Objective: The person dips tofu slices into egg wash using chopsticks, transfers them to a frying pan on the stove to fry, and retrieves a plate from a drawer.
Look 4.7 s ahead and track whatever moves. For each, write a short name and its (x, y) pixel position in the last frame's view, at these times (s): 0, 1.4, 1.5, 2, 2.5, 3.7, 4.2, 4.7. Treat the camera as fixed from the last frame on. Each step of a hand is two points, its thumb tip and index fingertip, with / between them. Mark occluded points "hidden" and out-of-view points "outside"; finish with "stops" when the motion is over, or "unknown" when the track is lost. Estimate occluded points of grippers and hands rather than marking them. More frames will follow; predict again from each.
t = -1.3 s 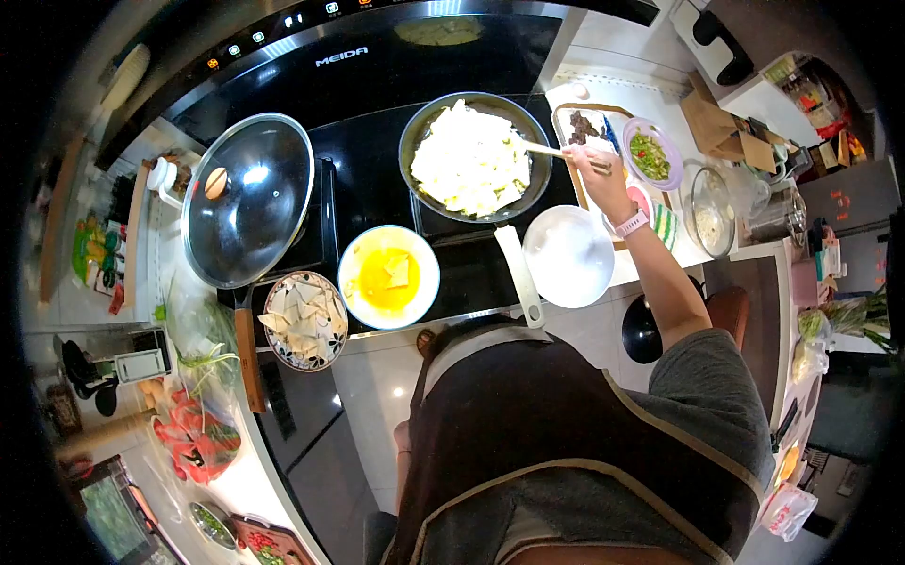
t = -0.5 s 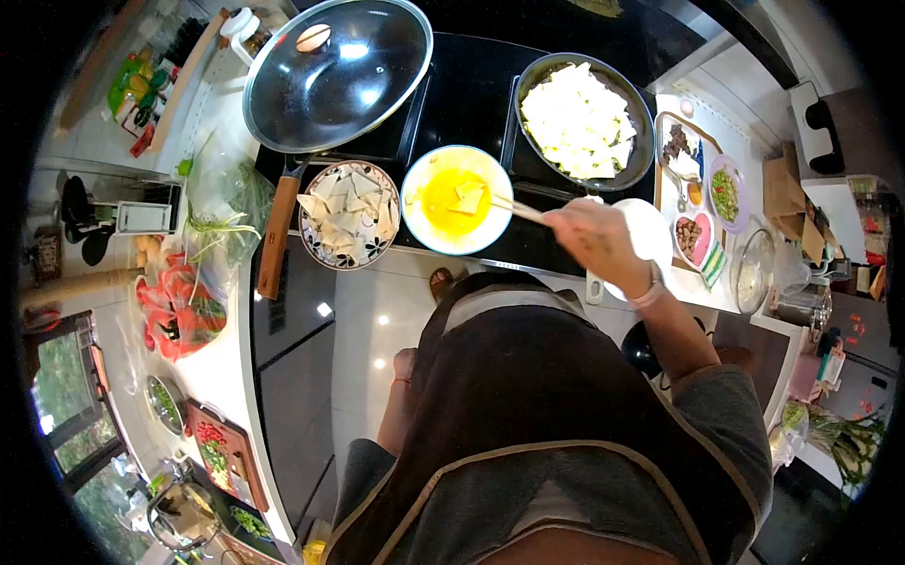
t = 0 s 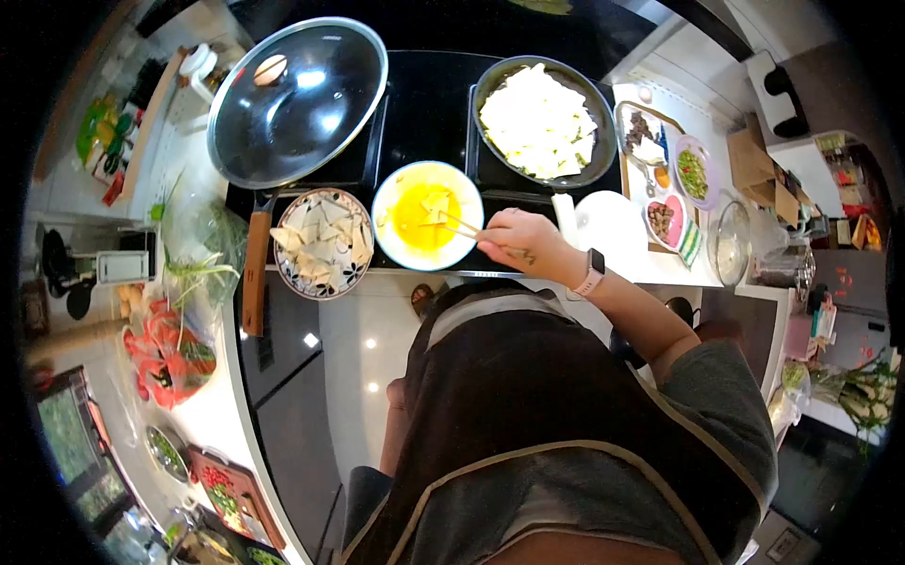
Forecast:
wooden chopsticks: (484, 237) (573, 115) (555, 123) (552, 187) (577, 146) (549, 124) (541, 134) (573, 127)
egg-coated tofu slice: (437, 206) (499, 116) (496, 119) hidden hidden hidden hidden hidden
right hand: (486, 248)/(486, 241) (580, 106)/(564, 112) (567, 114)/(558, 120) (551, 191)/(551, 184) (598, 145)/(586, 145) (589, 120)/(566, 125) (557, 125)/(545, 129) (599, 117)/(579, 123)

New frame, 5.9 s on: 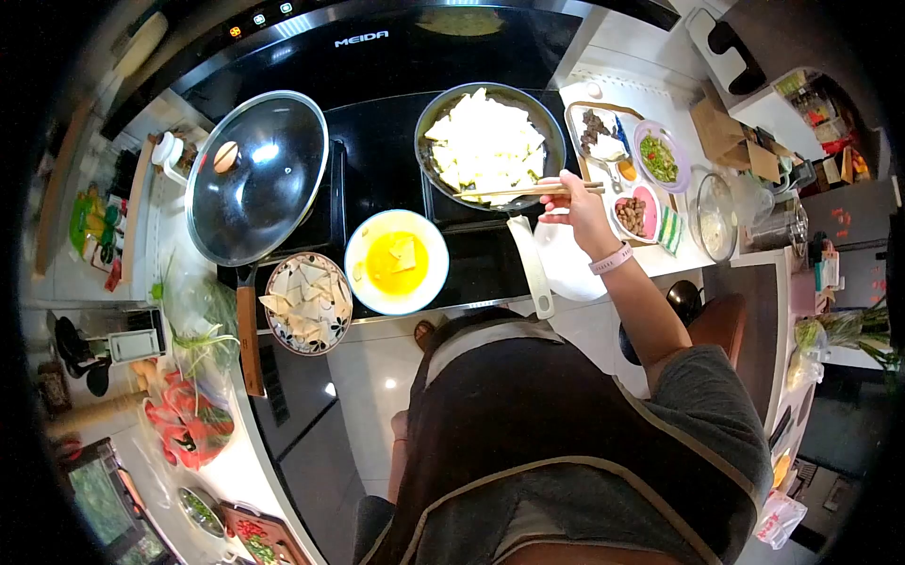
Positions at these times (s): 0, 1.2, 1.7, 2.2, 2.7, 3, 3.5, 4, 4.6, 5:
wooden chopsticks: (530, 191) (541, 189) (546, 202) (531, 206) (536, 205) (554, 194) (597, 231) (607, 234) (534, 195) (548, 185)
left hand: (417, 413)/(413, 415) (531, 278)/(551, 281) (543, 290)/(545, 298) (544, 305)/(531, 309) (542, 305)/(528, 309) (537, 306)/(529, 309) (487, 303)/(500, 301) (481, 294)/(493, 293) (499, 302)/(511, 308) (548, 288)/(551, 295)
right hand: (566, 172)/(543, 184) (568, 170)/(548, 179) (571, 196)/(558, 201) (545, 202)/(538, 202) (562, 191)/(546, 201) (582, 177)/(561, 188) (639, 237)/(622, 237) (640, 241)/(625, 239) (549, 183)/(537, 194) (571, 164)/(554, 180)

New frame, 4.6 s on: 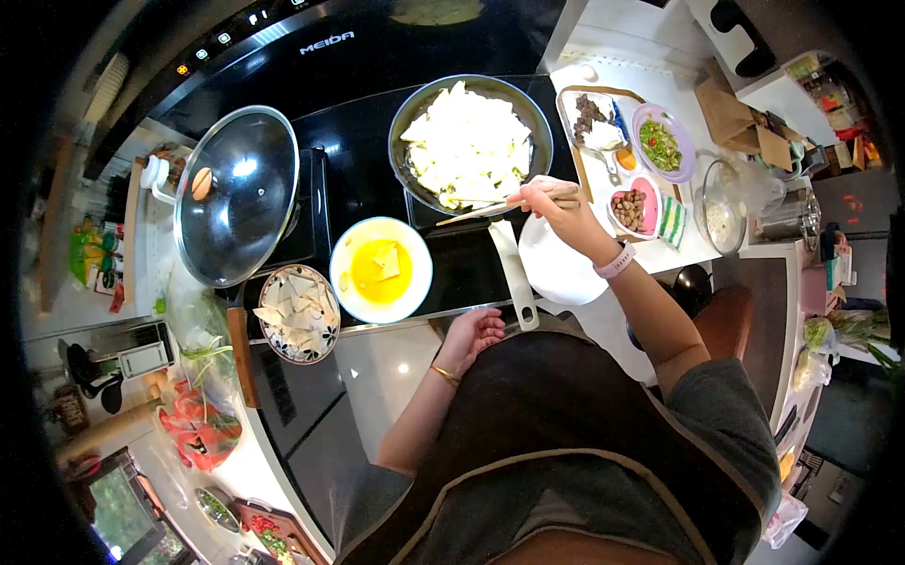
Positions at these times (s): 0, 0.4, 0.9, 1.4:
wooden chopsticks: (509, 205) (525, 193) (542, 204) (576, 245)
left hand: (485, 308)/(498, 314) (530, 299)/(536, 305) (535, 295)/(538, 296) (534, 282)/(540, 288)
right hand: (525, 192)/(513, 203) (550, 168)/(532, 186) (534, 195)/(528, 198) (593, 257)/(588, 252)

